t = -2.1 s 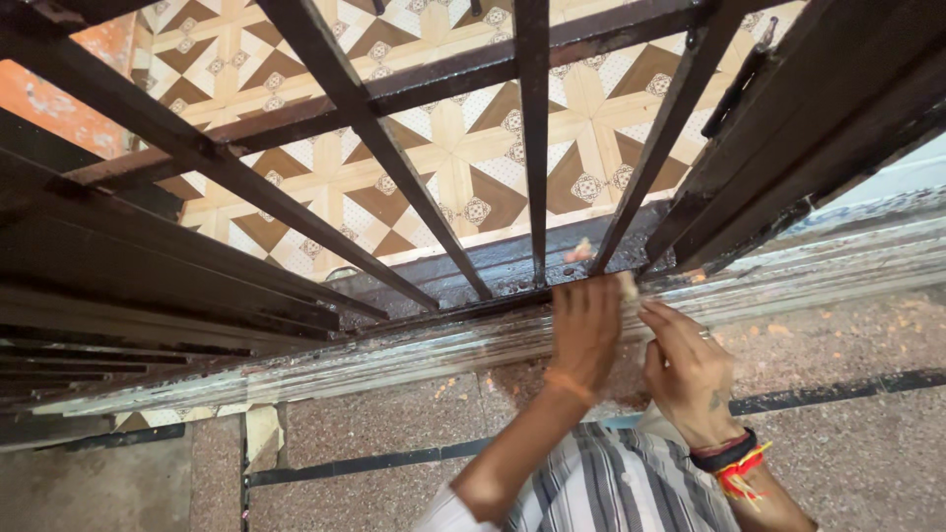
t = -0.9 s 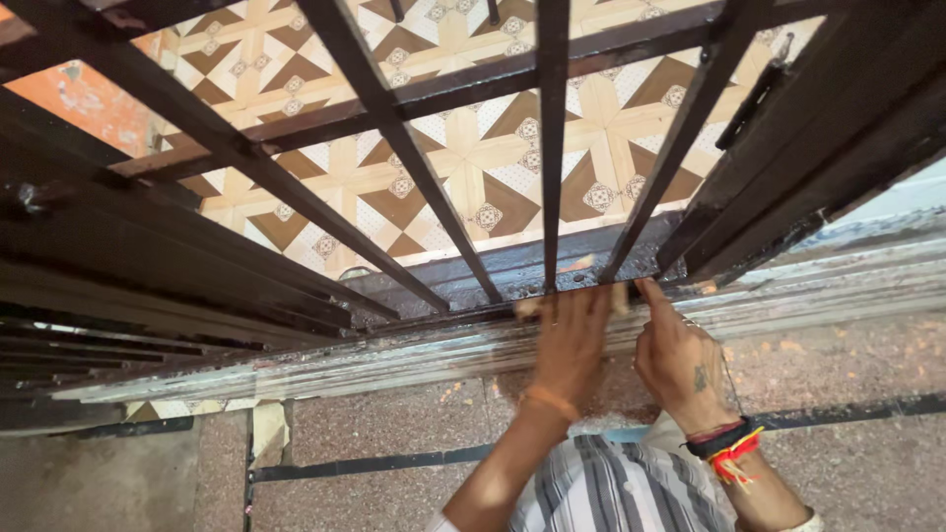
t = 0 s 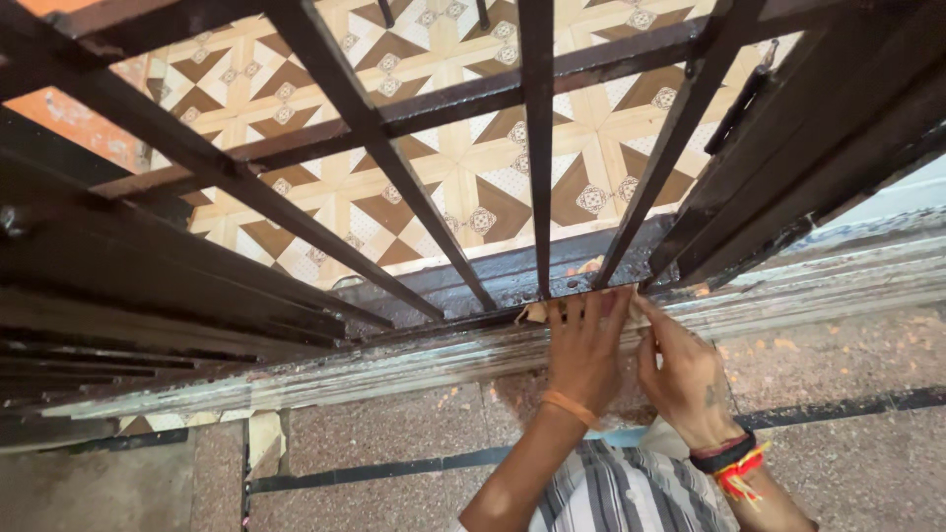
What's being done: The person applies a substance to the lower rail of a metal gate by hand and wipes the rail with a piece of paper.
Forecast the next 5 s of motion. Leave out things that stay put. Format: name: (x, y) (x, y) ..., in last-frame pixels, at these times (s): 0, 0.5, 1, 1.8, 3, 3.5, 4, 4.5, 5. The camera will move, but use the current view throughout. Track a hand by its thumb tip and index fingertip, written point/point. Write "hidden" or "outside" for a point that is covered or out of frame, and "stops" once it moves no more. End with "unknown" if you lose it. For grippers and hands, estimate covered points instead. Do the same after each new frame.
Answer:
crumpled beige piece of paper: (581, 299) (404, 325) (581, 286) (416, 325) (470, 313) (558, 297) (439, 319) (561, 295) (470, 310)
left hand: (617, 339)/(625, 280) (450, 370)/(429, 294) (640, 323)/(635, 267) (477, 364)/(449, 311) (529, 355)/(511, 305) (581, 348)/(600, 292) (498, 361)/(485, 309) (588, 342)/(603, 288) (528, 344)/(516, 267)
right hand: (651, 331)/(641, 296) (625, 326)/(614, 297) (653, 329)/(644, 298) (629, 325)/(615, 284) (631, 329)/(620, 282) (639, 329)/(623, 295) (628, 322)/(621, 281) (648, 329)/(631, 289) (631, 342)/(614, 313)

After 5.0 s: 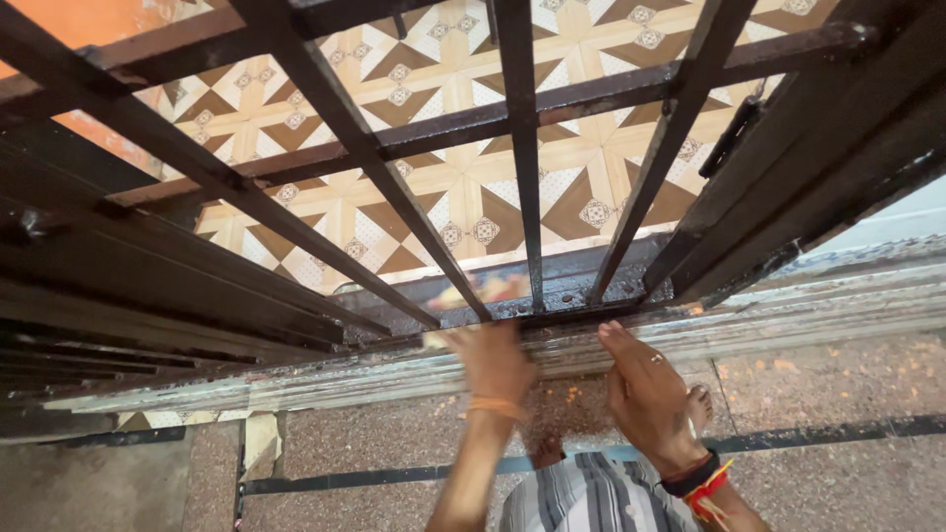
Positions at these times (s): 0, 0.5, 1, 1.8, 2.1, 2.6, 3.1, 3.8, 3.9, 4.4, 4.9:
crumpled beige piece of paper: (466, 325) (522, 318) (458, 324) (403, 335) (493, 321) (525, 319) (449, 326) (493, 325) (429, 334) (545, 309) (458, 328)
left hand: (521, 360)/(512, 284) (555, 355)/(572, 311) (510, 360)/(510, 313) (465, 380)/(440, 318) (532, 350)/(537, 311) (555, 375)/(566, 319) (505, 365)/(490, 315) (528, 380)/(536, 323) (488, 390)/(464, 333) (603, 352)/(595, 295) (497, 385)/(498, 327)
right hand: (621, 362)/(605, 332) (614, 343)/(604, 307) (608, 346)/(592, 309) (612, 346)/(596, 312) (618, 344)/(601, 311) (623, 341)/(608, 312) (622, 344)/(605, 314) (622, 346)/(608, 309) (617, 344)/(603, 310) (626, 346)/(609, 319) (615, 349)/(600, 309)

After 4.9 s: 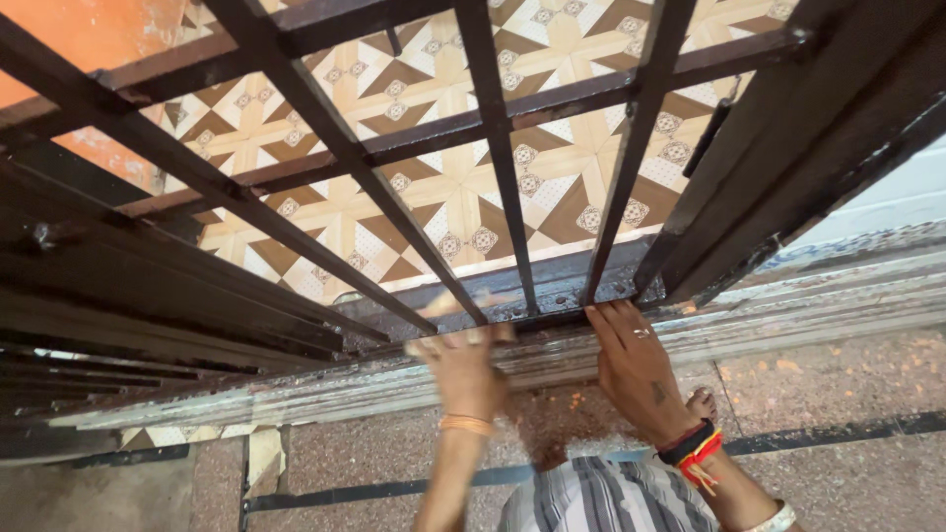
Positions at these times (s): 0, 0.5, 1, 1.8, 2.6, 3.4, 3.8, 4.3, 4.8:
crumpled beige piece of paper: (455, 331) (495, 320) (457, 326) (461, 330) (538, 311) (498, 322) (535, 315) (521, 317) (506, 321)
left hand: (496, 386)/(495, 328) (537, 370)/(538, 319) (496, 359)/(492, 290) (496, 364)/(497, 316) (564, 339)/(573, 289) (530, 340)/(537, 298) (564, 339)/(575, 295) (567, 338)/(560, 296) (532, 365)/(520, 315)
right hand: (609, 347)/(593, 307) (607, 347)/(589, 307) (609, 343)/(589, 307) (608, 338)/(590, 308) (611, 341)/(591, 311) (606, 339)/(586, 310) (607, 341)/(590, 314) (576, 356)/(558, 338) (553, 369)/(534, 345)

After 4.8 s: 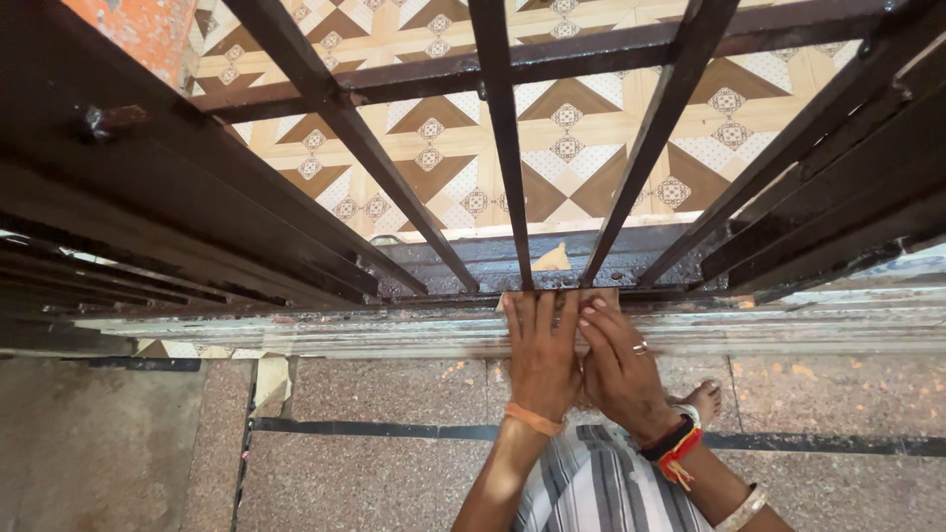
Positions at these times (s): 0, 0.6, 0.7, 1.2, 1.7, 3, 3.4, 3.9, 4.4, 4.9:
crumpled beige piece of paper: (556, 290) (541, 293) (554, 293) (574, 284) (609, 285) (501, 284) (623, 291) (510, 295) (479, 292) (626, 292)
left hand: (574, 339)/(572, 286) (498, 313)/(473, 264) (479, 294)/(456, 253) (465, 276)/(450, 253) (463, 277)/(452, 255) (461, 284)/(448, 258) (464, 282)/(450, 258) (427, 342)/(420, 294) stops
right hand: (598, 346)/(585, 319) (542, 328)/(530, 287) (546, 331)/(542, 294) (530, 330)/(555, 302) (586, 329)/(605, 270) (484, 352)/(483, 289) (571, 338)/(602, 283) (515, 342)/(494, 302) (483, 341)/(463, 298) (599, 330)/(609, 284)

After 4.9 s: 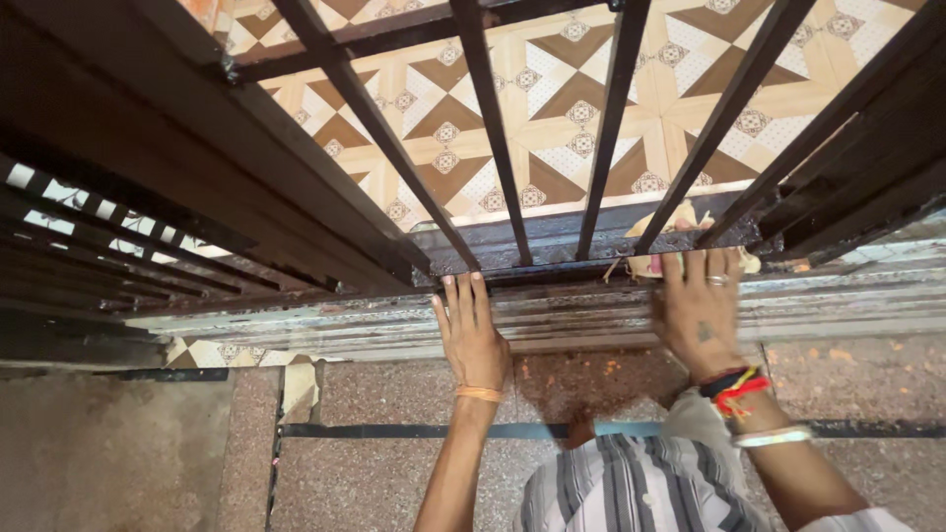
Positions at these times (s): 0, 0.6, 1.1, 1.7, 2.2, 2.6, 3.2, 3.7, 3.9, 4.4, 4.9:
crumpled beige piece of paper: (683, 254) (686, 247) (606, 259) (678, 260) (520, 279) (608, 255) (576, 262) (549, 259) (471, 264) (553, 271) (648, 244)
left hand: (482, 319)/(476, 272) (493, 304)/(479, 266) (516, 328)/(489, 244) (509, 340)/(497, 262) (474, 319)/(470, 273) (434, 299)/(400, 264) (426, 233)/(450, 237) (425, 229)/(441, 205) (419, 232)/(436, 201) (428, 232)/(439, 201) (434, 225)/(449, 209)
right hand: (655, 296)/(666, 247) (648, 289)/(664, 243) (608, 303)/(585, 258) (635, 307)/(646, 254) (520, 325)/(495, 280) (568, 308)/(581, 257) (574, 310)/(556, 269) (533, 316)/(530, 262) (477, 321)/(454, 274) (548, 317)/(531, 277) (603, 292)/(621, 254)

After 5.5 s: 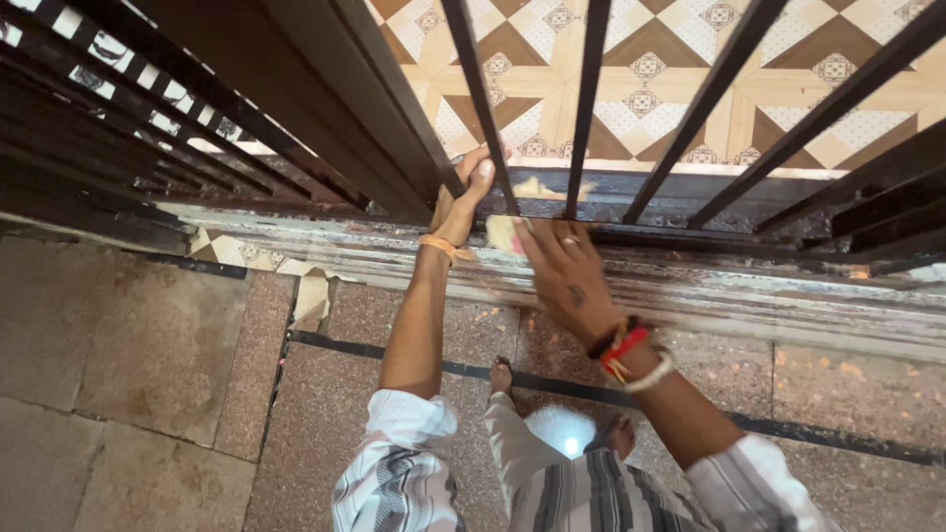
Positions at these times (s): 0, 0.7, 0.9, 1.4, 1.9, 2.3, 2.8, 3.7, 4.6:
crumpled beige piece of paper: (529, 222) (641, 215) (525, 213) (619, 235) (660, 218) (512, 219) (748, 231) (749, 234) (605, 293)
right hand: (545, 265)/(519, 218) (613, 263)/(610, 229) (526, 248)/(508, 207) (613, 280)/(597, 232) (630, 265)/(637, 219) (508, 287)/(490, 225) (697, 276)/(736, 224) (684, 289)/(723, 240) (631, 287)/(610, 277)

